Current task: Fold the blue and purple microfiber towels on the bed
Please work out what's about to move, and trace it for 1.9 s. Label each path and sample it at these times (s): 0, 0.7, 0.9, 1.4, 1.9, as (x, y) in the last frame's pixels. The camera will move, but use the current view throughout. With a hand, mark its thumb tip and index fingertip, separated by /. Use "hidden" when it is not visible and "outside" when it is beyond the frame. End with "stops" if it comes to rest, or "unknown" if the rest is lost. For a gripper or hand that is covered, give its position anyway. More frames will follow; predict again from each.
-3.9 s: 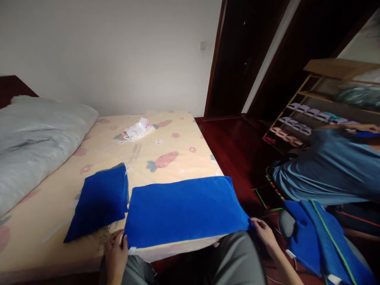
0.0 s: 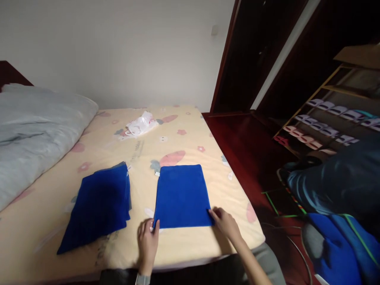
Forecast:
blue microfiber towel: (182, 196) (185, 210) (184, 212) (184, 214) (184, 218)
left hand: (158, 220)/(156, 220) (157, 251)/(153, 253) (154, 257)/(151, 253) (153, 265)/(159, 253) (151, 269)/(159, 264)
right hand: (210, 209)/(213, 213) (221, 235)/(224, 240) (221, 241)/(223, 245) (227, 255)/(222, 245) (230, 259)/(221, 253)

